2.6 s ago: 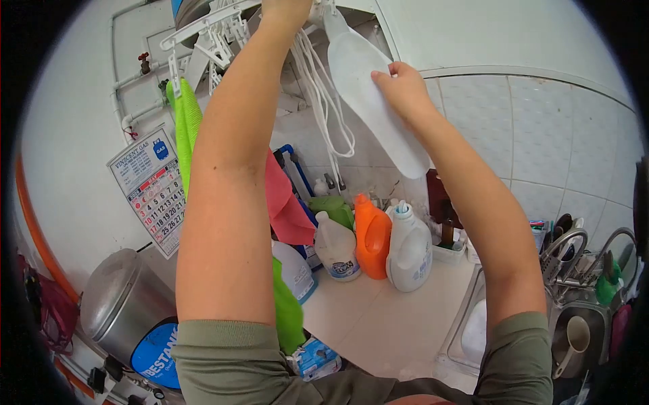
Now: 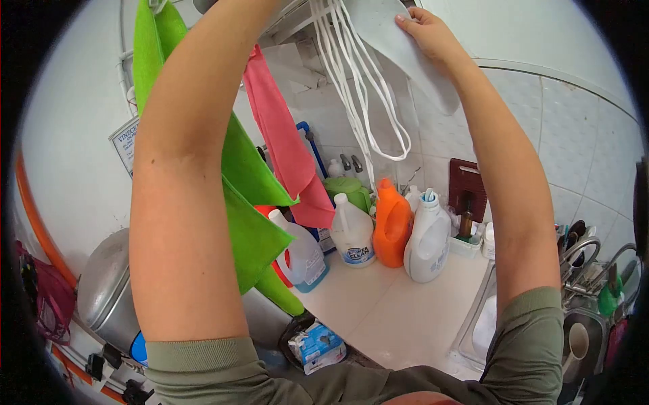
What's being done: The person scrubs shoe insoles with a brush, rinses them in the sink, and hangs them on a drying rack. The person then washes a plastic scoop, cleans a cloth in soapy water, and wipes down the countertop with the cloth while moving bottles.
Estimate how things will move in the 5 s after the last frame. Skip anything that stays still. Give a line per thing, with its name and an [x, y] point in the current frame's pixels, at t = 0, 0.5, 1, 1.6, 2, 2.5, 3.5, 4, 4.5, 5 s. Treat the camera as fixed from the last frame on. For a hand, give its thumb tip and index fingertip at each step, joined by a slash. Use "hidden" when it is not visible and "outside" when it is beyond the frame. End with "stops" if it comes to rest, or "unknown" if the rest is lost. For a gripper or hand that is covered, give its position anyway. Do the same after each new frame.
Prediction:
wooden scrub brush: hidden hidden [515, 347] [515, 347] [508, 338] [535, 291] [550, 280] [546, 280] [541, 270] [539, 277]
beige plastic scoop: [577, 342] [577, 342] [577, 342] [577, 342] [577, 342] [577, 342] [576, 341] [566, 327] [526, 312] [529, 324]

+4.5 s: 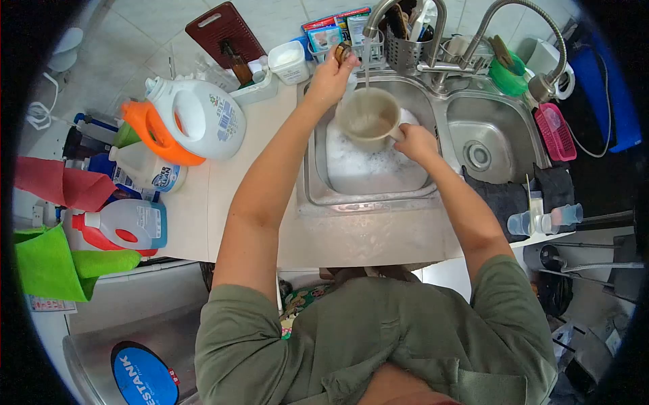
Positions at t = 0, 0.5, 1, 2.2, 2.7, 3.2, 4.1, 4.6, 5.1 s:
wooden scrub brush: [344, 59] [360, 70] [370, 92] [380, 84] [378, 78] [361, 76] outside hidden hidden
beige plastic scoop: [369, 118] [385, 130] [385, 130] [385, 130] [385, 130] [385, 130] [385, 130] [387, 129] [365, 114]
left hand: [355, 60]/[347, 59] [362, 62]/[357, 62] [370, 69]/[371, 72] [360, 73]/[367, 78] [374, 47]/[372, 51] [333, 74]/[337, 76] [376, 73]/[371, 76] [370, 133]/[368, 136] [343, 119]/[347, 118]
right hand: [398, 147]/[402, 132] [382, 77]/[381, 81] [410, 80]/[415, 68] [384, 99]/[385, 85] [366, 74]/[369, 69] [360, 74]/[360, 65] outside [450, 13]/[453, 12] [399, 145]/[407, 128]

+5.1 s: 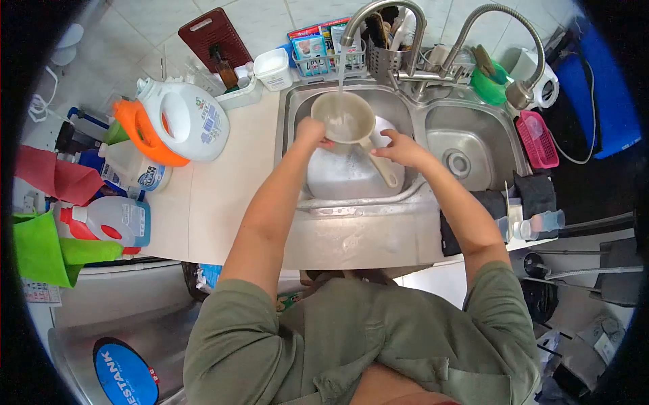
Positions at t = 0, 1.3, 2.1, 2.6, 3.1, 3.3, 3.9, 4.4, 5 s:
beige plastic scoop: [343, 120] [339, 120] [336, 115] [339, 111] [349, 94] [359, 94] [361, 121] [363, 123] [351, 114]
left hand: [321, 126]/[326, 125] [298, 100]/[303, 102] [293, 111]/[303, 114] [318, 119]/[328, 115] [323, 88]/[331, 88] [321, 83]/[333, 81] [342, 134]/[354, 152] [340, 131]/[338, 149] [335, 151]/[334, 146]
right hand: [373, 151]/[384, 135] [365, 156]/[366, 155] [363, 152]/[362, 145] [387, 149]/[377, 133] [396, 148]/[384, 128] [392, 156]/[380, 138] [351, 168]/[353, 154] [483, 179]/[485, 176] [510, 213]/[514, 197]

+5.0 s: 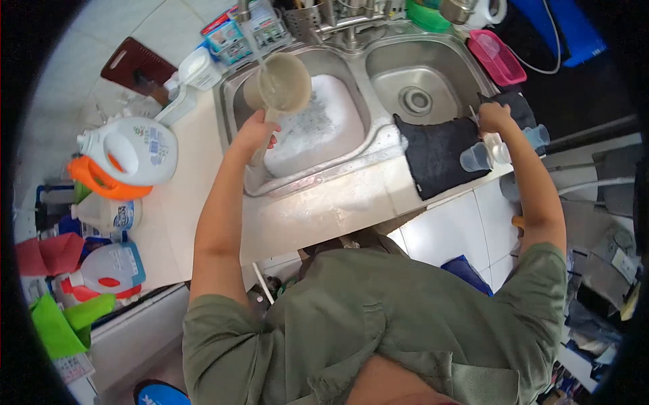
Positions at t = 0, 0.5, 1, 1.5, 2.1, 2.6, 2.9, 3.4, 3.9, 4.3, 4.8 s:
beige plastic scoop: [279, 85] [290, 94] [317, 90] [310, 105] [273, 123] [388, 55] [435, 60] [437, 80] stops
thin white stick: [474, 115] [474, 115] [369, 67] [435, 88] stops
small translucent plastic cup: [474, 158] [474, 158] [474, 158] [474, 158] [474, 158] [474, 158] [474, 158] [474, 158] [477, 154] [455, 129] hidden
dark gray cloth: [438, 155] [438, 155] [438, 155] [438, 155] [438, 155] [438, 155] [438, 155] [438, 155] [444, 154] [401, 167] [261, 186]
left hand: [277, 127]/[275, 122] [268, 143]/[267, 135] [293, 134]/[293, 132] [279, 146]/[280, 154] [240, 172]/[243, 176] [356, 94]/[353, 86] [415, 81]/[412, 77] [426, 89]/[423, 83] [465, 179]/[467, 146] [412, 208]/[424, 174] [280, 174]/[276, 169]
right hand: [485, 138]/[486, 121] [483, 136]/[487, 120] [384, 66]/[383, 59] [272, 41]/[279, 53] [284, 4]/[275, 17] [377, 26]/[384, 20] [417, 71]/[422, 66] [462, 119]/[469, 110] [474, 141]/[471, 118] [475, 131]/[469, 113] [411, 87]/[414, 75]

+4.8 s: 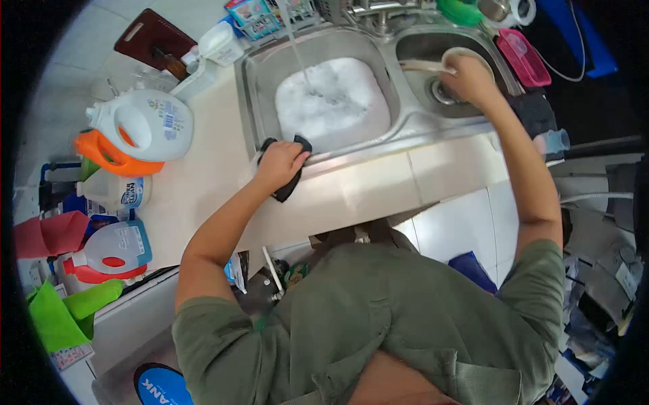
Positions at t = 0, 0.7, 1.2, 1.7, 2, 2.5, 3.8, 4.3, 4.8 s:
dark gray cloth: [284, 165] [313, 49] [309, 69] [321, 100] [306, 78] [325, 74] [345, 74] [445, 160] [383, 188]
left hand: [305, 154]/[300, 149] [316, 28]/[302, 30] [305, 49]/[306, 54] [284, 91]/[286, 100] [277, 74]/[306, 70] [338, 54]/[336, 56] [360, 68]/[356, 51] [294, 91]/[285, 74] [230, 133]/[228, 117]
right hand: [445, 77]/[448, 66] [351, 22]/[348, 14] [311, 68]/[311, 49] [324, 101]/[315, 87] [297, 72]/[304, 64] [317, 78]/[312, 78] [361, 65]/[342, 90] [450, 154]/[441, 127] [369, 224]/[364, 191]

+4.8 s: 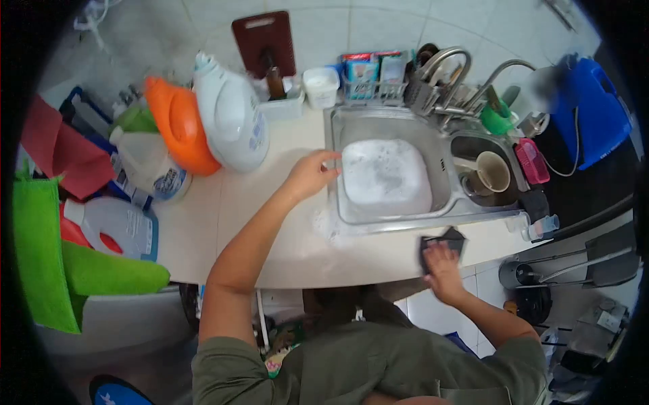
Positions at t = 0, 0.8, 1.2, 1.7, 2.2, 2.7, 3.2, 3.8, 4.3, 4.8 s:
dark gray cloth: [441, 251] [375, 246] [423, 196] [219, 234] [285, 182] [246, 232] [266, 142] [367, 164] [360, 186] [397, 156]
large white detergent bottle: [233, 116] [233, 116] [233, 116] [233, 116] [233, 116] [213, 121] [191, 103] [243, 119] stops
left hand: [340, 171]/[339, 156] [289, 195]/[281, 183] [318, 200]/[312, 190] [185, 226]/[179, 217] [189, 166]/[181, 159] [190, 83]/[172, 90] [168, 86]/[162, 93] [236, 101]/[218, 105] [293, 177]/[284, 161] [392, 133]/[393, 137]
right hand: [424, 280]/[426, 252] [374, 229]/[375, 215] [429, 186]/[417, 176] [215, 264]/[206, 257] [274, 193]/[270, 178] [244, 258]/[236, 248] [240, 149]/[247, 133] [362, 145]/[366, 143] [364, 187]/[362, 176] [425, 109]/[425, 106]

